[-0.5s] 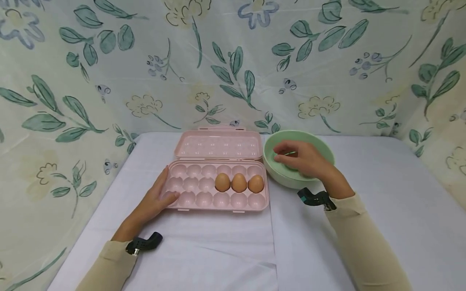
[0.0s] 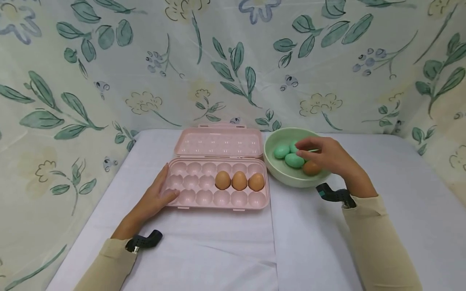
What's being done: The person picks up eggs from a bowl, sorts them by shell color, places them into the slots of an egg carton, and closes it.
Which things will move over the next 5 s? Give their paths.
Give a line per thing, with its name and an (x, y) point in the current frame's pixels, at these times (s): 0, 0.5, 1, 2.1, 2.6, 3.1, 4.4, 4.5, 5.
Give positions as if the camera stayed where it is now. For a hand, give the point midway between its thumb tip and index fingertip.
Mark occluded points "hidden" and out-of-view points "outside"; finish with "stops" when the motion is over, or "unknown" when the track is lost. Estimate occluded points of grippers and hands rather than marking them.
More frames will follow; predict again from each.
brown egg: (312, 168) (312, 168) (312, 168) (308, 166) (304, 168) (303, 168) (297, 169) (296, 169) (293, 166)
right hand: (301, 150) (307, 155) (308, 159) (301, 171) (298, 173) (298, 173) (297, 166) (296, 165) (293, 162)

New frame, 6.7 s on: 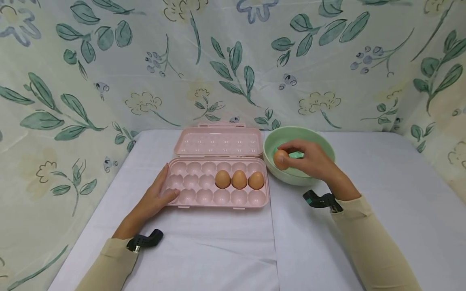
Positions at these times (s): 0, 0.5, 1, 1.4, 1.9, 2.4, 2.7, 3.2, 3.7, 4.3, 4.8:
brown egg: (281, 159) (270, 159) (245, 155) (224, 155) (212, 154) (210, 159) (209, 161) (209, 166) (208, 170) (206, 177) (207, 179)
right hand: (282, 155) (271, 155) (245, 152) (225, 150) (212, 149) (210, 153) (209, 156) (209, 161) (207, 166) (206, 173) (207, 173)

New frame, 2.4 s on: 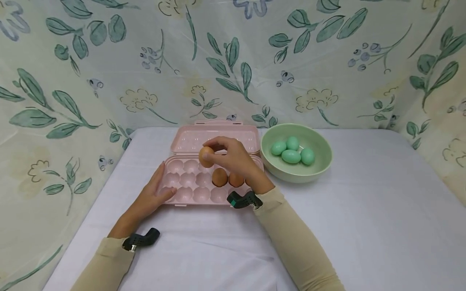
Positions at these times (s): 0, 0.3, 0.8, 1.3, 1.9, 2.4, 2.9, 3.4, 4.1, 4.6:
brown egg: (207, 157) (206, 159) (206, 164) (205, 168) (203, 175) stops
right hand: (207, 151) (206, 154) (206, 159) (204, 164) (203, 171) (204, 171) (203, 171) (204, 170) (211, 163) (216, 156)

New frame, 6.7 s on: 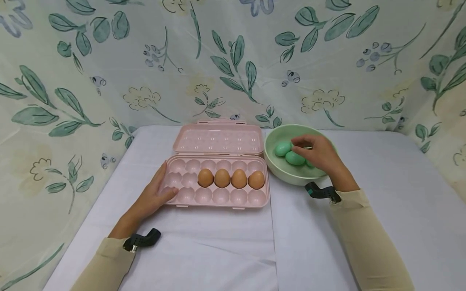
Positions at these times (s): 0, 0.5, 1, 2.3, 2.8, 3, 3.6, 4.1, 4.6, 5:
green egg: (295, 158) (295, 158) (295, 158) (294, 162) (294, 162) (293, 161) (292, 159) (290, 156) (287, 155) (282, 155)
right hand: (296, 144) (298, 147) (296, 150) (293, 161) (292, 161) (291, 160) (292, 157) (291, 154) (287, 153) (282, 153)

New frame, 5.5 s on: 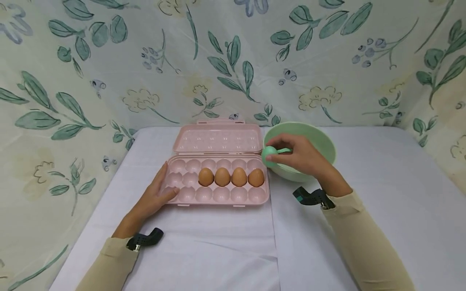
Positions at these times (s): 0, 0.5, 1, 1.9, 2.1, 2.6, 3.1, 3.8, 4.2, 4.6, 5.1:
green egg: (269, 156) (262, 168) (259, 173) (258, 174) (259, 176) (260, 184) (259, 186) (260, 186) (258, 190) stops
right hand: (271, 153) (263, 165) (259, 171) (257, 171) (259, 172) (259, 181) (257, 183) (260, 184) (259, 188) stops

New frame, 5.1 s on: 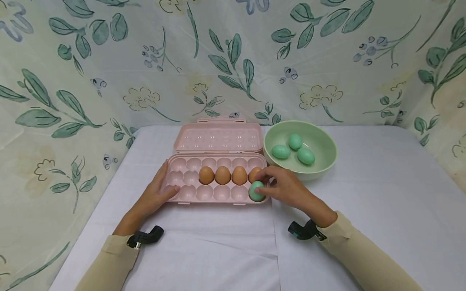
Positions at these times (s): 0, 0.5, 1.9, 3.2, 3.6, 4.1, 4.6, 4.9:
right hand: (259, 187) (260, 185) (280, 144) (283, 146) (283, 149) (280, 156) stops

